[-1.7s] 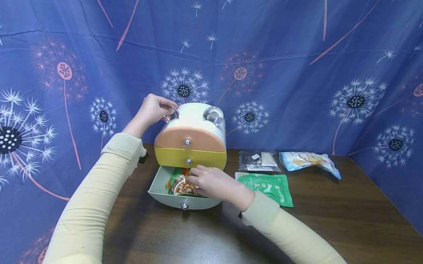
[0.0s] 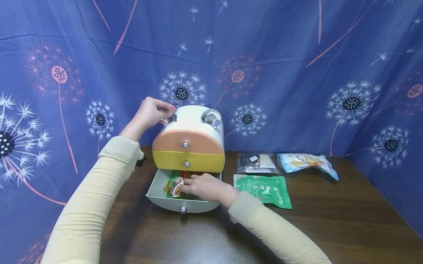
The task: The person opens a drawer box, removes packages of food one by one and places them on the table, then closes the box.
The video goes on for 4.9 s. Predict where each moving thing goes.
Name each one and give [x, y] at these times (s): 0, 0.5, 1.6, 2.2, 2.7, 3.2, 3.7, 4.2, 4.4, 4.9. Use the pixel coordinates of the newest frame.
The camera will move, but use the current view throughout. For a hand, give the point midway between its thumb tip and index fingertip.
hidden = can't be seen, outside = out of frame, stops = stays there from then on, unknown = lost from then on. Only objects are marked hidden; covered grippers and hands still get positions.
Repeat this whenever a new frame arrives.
red and green food packet: [180, 186] [180, 184] [182, 181] [181, 181] [180, 182] [183, 184] [185, 182] [189, 180] [192, 178] [203, 175]
right hand: [187, 194] [187, 193] [187, 181] [188, 180] [188, 181] [188, 181] [196, 177] [203, 173] [206, 170] [216, 168]

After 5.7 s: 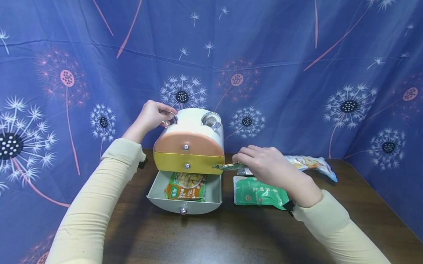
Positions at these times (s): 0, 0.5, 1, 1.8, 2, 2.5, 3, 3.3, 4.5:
red and green food packet: [229, 166] [249, 161] [265, 161] [289, 170] [292, 173] [300, 180] [303, 182] [303, 184] [304, 188]
right hand: [244, 162] [269, 157] [293, 162] [320, 177] [321, 183] [326, 186] [327, 189] [327, 193] [327, 206]

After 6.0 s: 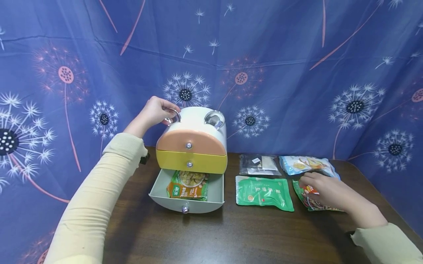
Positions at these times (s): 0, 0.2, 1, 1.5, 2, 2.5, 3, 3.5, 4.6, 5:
right hand: [310, 196] [305, 191] [276, 180] [254, 176] [233, 174] [221, 172] [210, 179] [200, 193] [190, 197] [189, 194]

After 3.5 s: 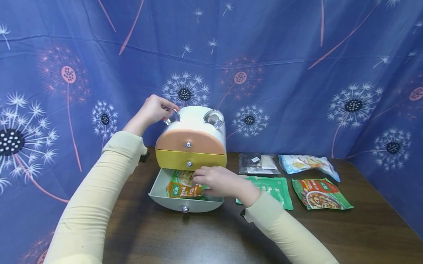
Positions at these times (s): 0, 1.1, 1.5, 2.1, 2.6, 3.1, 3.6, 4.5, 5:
right hand: [200, 192] [189, 196] [188, 193] [189, 196] [190, 195] [193, 188] [192, 184] [192, 180] [198, 172]

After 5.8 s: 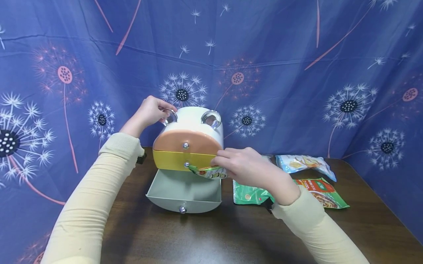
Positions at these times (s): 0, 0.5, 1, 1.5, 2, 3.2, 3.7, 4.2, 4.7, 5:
orange and green food packet: [210, 172] [230, 170] [244, 174] [253, 184] [256, 196] [255, 216] [256, 221] [258, 224] [255, 229] [255, 229]
right hand: [223, 166] [244, 165] [256, 171] [267, 184] [271, 199] [272, 225] [269, 239] [272, 248] [268, 246] [258, 235]

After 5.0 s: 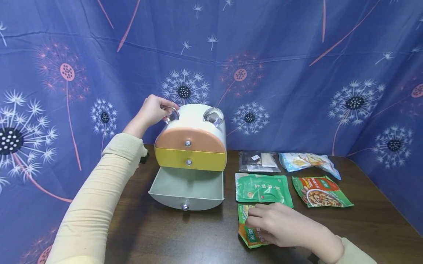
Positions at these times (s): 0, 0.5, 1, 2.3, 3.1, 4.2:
right hand: [260, 234] [236, 211] [213, 207] [185, 208] [183, 215] [190, 213]

